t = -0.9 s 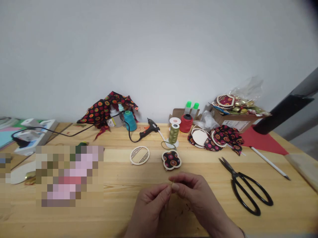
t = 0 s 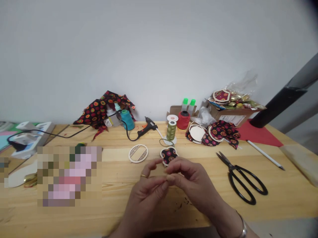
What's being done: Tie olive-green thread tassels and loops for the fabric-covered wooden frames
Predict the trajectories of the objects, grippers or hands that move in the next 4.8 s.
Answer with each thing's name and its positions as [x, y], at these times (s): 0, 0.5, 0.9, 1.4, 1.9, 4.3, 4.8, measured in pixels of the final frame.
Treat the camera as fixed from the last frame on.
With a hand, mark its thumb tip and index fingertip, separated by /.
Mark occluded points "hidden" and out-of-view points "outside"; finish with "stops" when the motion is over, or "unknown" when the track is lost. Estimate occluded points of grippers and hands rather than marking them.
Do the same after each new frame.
black scissors: [239, 177] [239, 177] [239, 177] [239, 177] [239, 177] [239, 176] [219, 189]
olive-green thread piece: [163, 177] [156, 168] [151, 171] [152, 171] [162, 167] [164, 179] [166, 181]
left hand: [170, 181]/[174, 182] [155, 168]/[158, 170] [135, 168]/[139, 159] [128, 171]/[135, 160] [166, 170]/[174, 160] [163, 176]/[166, 180] [165, 178]/[169, 182]
right hand: [168, 176]/[165, 173] [158, 174]/[152, 181] [170, 168]/[171, 176] [177, 162]/[174, 169] [173, 175]/[165, 185] [246, 185]/[237, 174] unknown

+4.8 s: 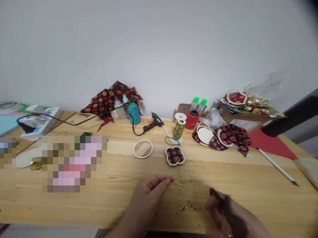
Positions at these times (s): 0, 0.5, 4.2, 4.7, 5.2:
black scissors: [226, 195] [196, 211] [244, 186] stops
olive-green thread piece: [172, 181] [169, 182] [163, 185] stops
left hand: [171, 178]/[174, 182] [169, 181]/[175, 184] [164, 174]/[166, 175] stops

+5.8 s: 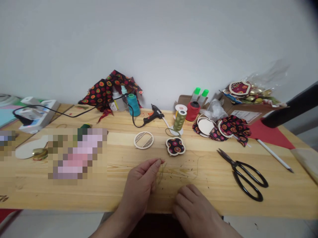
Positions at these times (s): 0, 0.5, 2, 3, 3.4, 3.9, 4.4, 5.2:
olive-green thread piece: [162, 172] [169, 171] [167, 173] [175, 169] [177, 169] [178, 168] [178, 169] [163, 170]
left hand: [161, 159]/[163, 161] [166, 159]/[170, 165] [169, 163]/[173, 162] [175, 167]/[181, 177] [176, 168]/[179, 182] [178, 169]/[181, 174] [182, 173]/[183, 187] [164, 162]/[167, 162]
right hand: [175, 206]/[177, 215] [183, 167]/[183, 174] [170, 173]/[167, 176] [180, 163]/[180, 170] [181, 161]/[182, 169] [181, 159]/[183, 167] [179, 160]/[181, 168] [165, 163]/[156, 155]

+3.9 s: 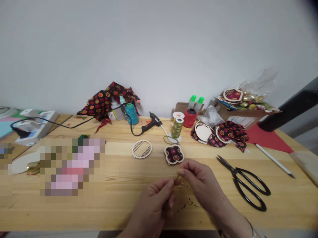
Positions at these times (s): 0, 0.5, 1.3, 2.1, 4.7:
olive-green thread piece: [176, 178] [177, 180] [161, 182] [159, 169] [161, 165]
left hand: [176, 180]/[180, 185] [181, 184]/[182, 199] [162, 173]/[165, 173] [144, 160]/[142, 154] [165, 155]/[167, 156]
right hand: [179, 169]/[181, 178] [177, 170]/[179, 179] [163, 174]/[153, 166] [179, 170]/[177, 180] [183, 167]/[171, 166]

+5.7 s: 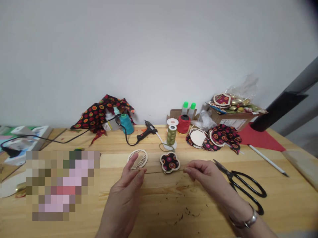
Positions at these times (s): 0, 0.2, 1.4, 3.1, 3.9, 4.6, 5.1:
black scissors: [238, 181] [238, 181] [238, 181] [236, 182] [195, 217] [188, 214] [199, 220]
olive-green thread piece: [161, 172] [163, 174] [174, 192] [161, 201] [163, 198] [164, 204] [154, 192]
left hand: [145, 170]/[146, 167] [143, 174]/[144, 171] [177, 193]/[179, 200] [165, 186]/[166, 189] [168, 189]/[172, 190] [169, 194]/[175, 193] [151, 180]/[154, 179]
right hand: [184, 169]/[186, 178] [186, 170]/[188, 180] [178, 187]/[178, 195] [242, 186]/[238, 177] [194, 231]/[188, 228] [183, 228]/[191, 233] outside/[211, 237]

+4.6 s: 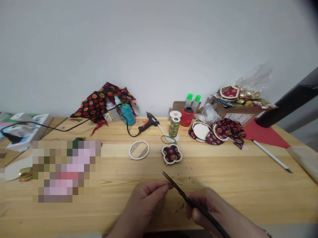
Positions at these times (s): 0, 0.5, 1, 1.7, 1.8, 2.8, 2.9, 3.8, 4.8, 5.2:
black scissors: [193, 204] [201, 209] [226, 197] [224, 173] [230, 179] stops
olive-green thread piece: [166, 193] [156, 182] [152, 181] [153, 183] [153, 183] [160, 186] [162, 185] [172, 184] [169, 184] [170, 182]
left hand: [171, 184]/[177, 184] [153, 169]/[156, 170] [147, 167]/[151, 167] [150, 170]/[154, 169] [151, 170]/[155, 170] [162, 178]/[164, 177] [164, 181]/[168, 180] [172, 186]/[177, 188] [171, 185]/[175, 199] [169, 185]/[171, 200]
right hand: [186, 217]/[193, 221] [214, 227]/[212, 226] [233, 206]/[224, 195] [225, 180]/[221, 174] [217, 182]/[210, 177] [190, 183]/[188, 194] [190, 182]/[188, 193] [172, 178]/[171, 178] [172, 181]/[171, 187] [172, 178]/[167, 174]

